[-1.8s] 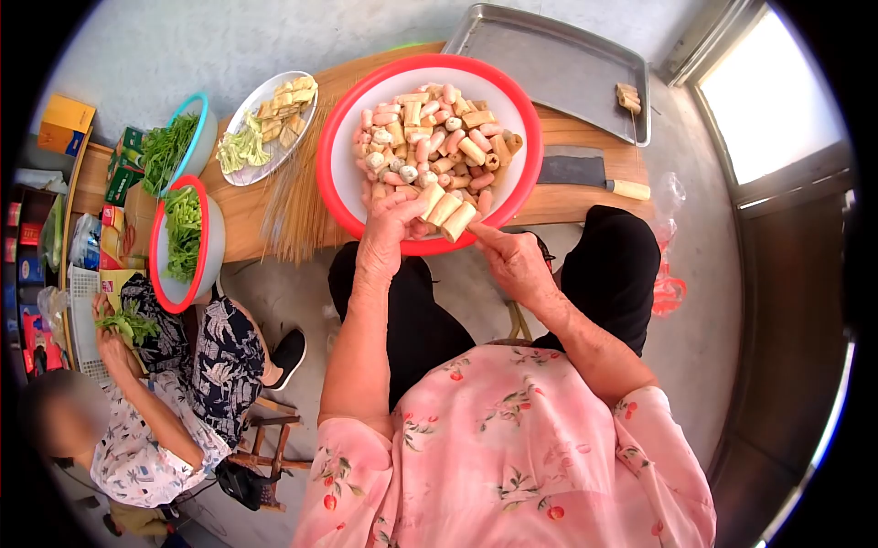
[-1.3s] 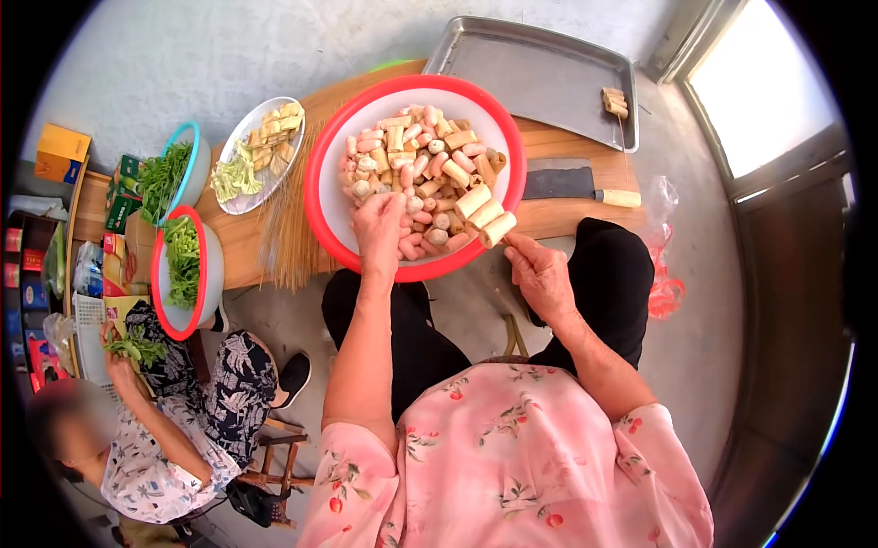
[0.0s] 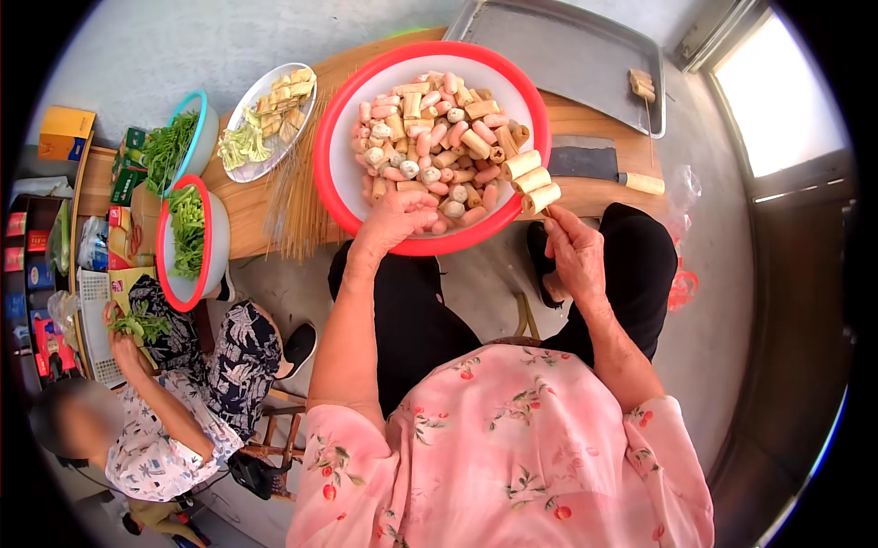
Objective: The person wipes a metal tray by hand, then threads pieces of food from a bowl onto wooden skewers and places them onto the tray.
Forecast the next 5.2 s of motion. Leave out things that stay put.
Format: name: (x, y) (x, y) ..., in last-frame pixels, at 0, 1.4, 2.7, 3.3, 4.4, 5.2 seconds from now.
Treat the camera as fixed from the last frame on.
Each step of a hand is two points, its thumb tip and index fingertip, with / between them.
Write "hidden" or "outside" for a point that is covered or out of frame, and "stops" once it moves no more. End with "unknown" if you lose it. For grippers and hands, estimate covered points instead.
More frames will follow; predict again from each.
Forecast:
wooden skewer with tofu rolls: (534, 185) (520, 194) (524, 194) (474, 234) (467, 230) (459, 222)
pale yellow tofu roll: hidden hidden (435, 143) (416, 187) (428, 185) (427, 189)
left hand: (437, 214)/(435, 212) (471, 155)/(475, 134) (441, 143)/(443, 133) (405, 185)/(411, 178) (416, 189)/(417, 176) (418, 184)/(431, 175)
right hand: (549, 223)/(546, 206) (536, 232)/(535, 220) (543, 240)/(541, 227) (512, 268)/(509, 253) (505, 267)/(505, 257) (495, 259)/(494, 248)

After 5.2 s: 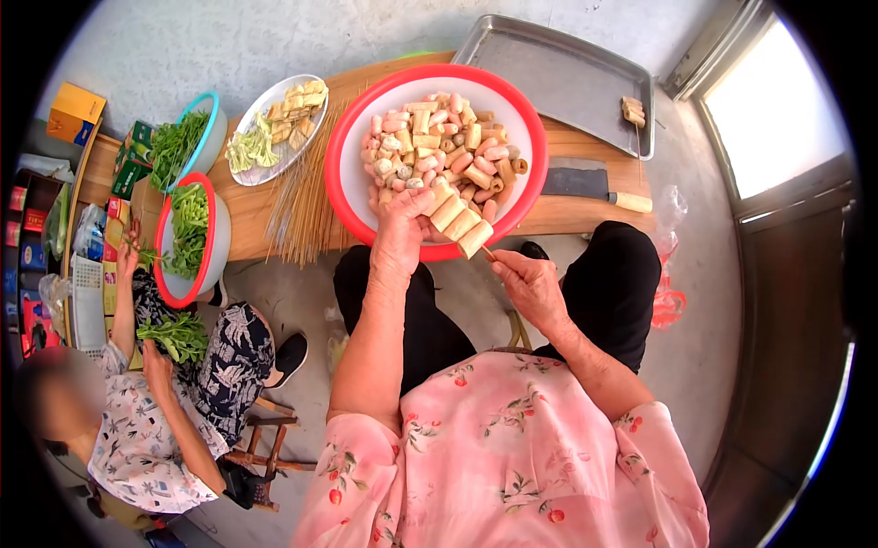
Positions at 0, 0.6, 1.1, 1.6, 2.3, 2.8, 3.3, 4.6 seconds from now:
wooden skewer with tofu rolls: (465, 229) (453, 222) (570, 124) (612, 104) stops
pale yellow tofu roll: (436, 199) (419, 192) (552, 85) (610, 90) stops
left hand: (429, 193)/(440, 186) (435, 200)/(429, 179) (432, 204)/(412, 181) (435, 207)/(424, 194) (432, 208)/(425, 200) (432, 208)/(427, 205) (316, 228)/(309, 219) (300, 296)/(305, 299)
right hand: (496, 265)/(495, 255) (515, 292)/(515, 281) (599, 225)/(597, 221) (609, 139)/(609, 151) (608, 154)/(611, 157) (609, 171)/(608, 168) (594, 173)/(592, 178) (594, 173)/(591, 171)

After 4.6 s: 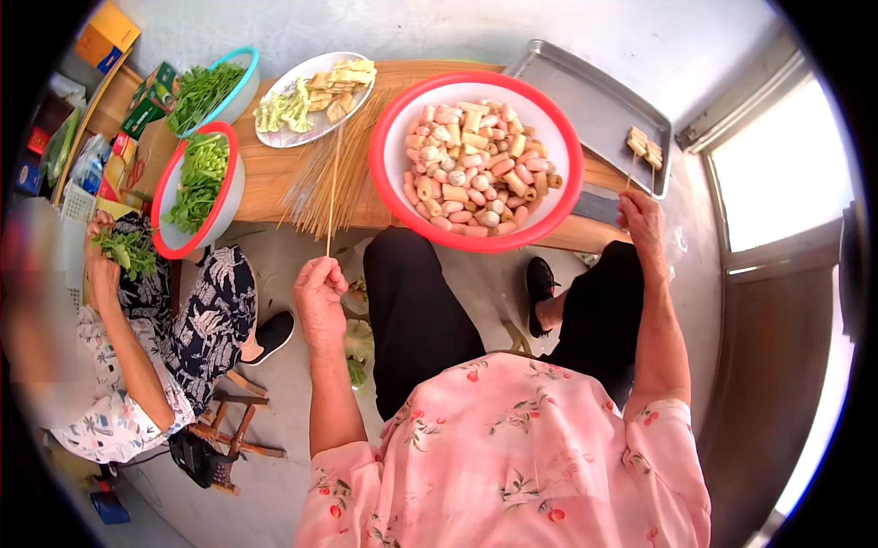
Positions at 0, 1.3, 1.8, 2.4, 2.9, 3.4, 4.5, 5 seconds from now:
thin wooden skewer: (333, 192) (594, 109) (574, 118) (578, 129) (553, 142) stops
tan tofu roll: hidden (521, 140) (521, 141) (524, 134) (488, 103) (484, 101) (494, 105) (497, 111)
left hand: (330, 258)/(334, 262) (524, 146)/(511, 144) (527, 147)/(513, 144) (533, 137)/(526, 131) (489, 100)/(487, 98) (480, 99)/(479, 97) (495, 105)/(488, 101) (500, 105)/(502, 111)
right hand: (622, 197)/(618, 196) (596, 107)/(584, 102) (572, 106)/(561, 104) (574, 113)/(564, 111) (544, 133)/(536, 120) (540, 136)/(529, 123) stops

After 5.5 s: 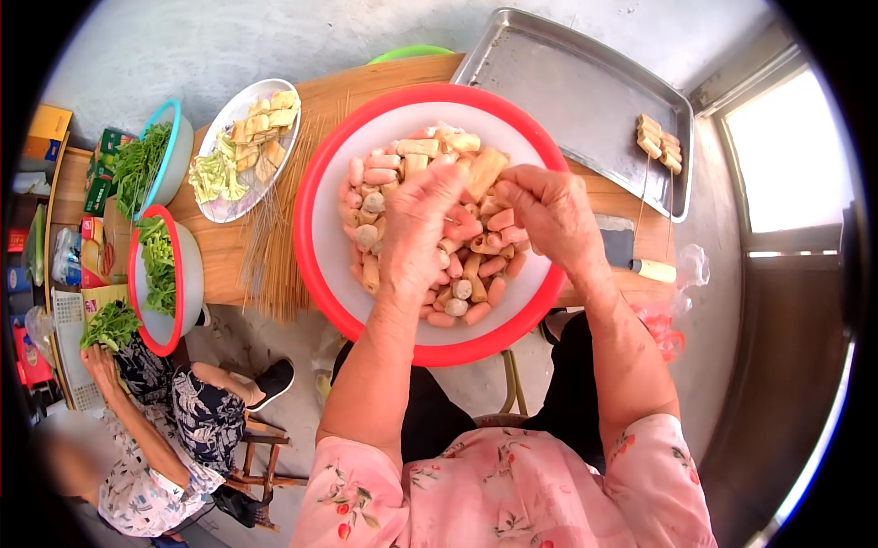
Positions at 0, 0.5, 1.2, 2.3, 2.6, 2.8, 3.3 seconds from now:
thin wooden skewer: (535, 208) (561, 173) (560, 178) (520, 220) (521, 219) (522, 221) (520, 226)
tan tofu roll: (483, 173) (525, 141) (524, 138) (476, 189) (477, 188) (478, 188) (471, 193)
pale yellow tofu roll: hidden hidden (519, 221) (417, 155) (419, 154) (420, 152) (442, 166)
left hand: (458, 170)/(463, 179) (426, 175)/(429, 152) (520, 229)/(521, 204) (402, 155)/(398, 151) (406, 153)/(404, 148) (409, 154)/(409, 150) (437, 163)/(438, 157)
right hand: (507, 187)/(505, 189) (543, 156)/(540, 159) (542, 154)/(536, 152) (502, 198)/(501, 196) (501, 199)/(502, 199) (501, 199)/(504, 199) (495, 206)/(495, 208)

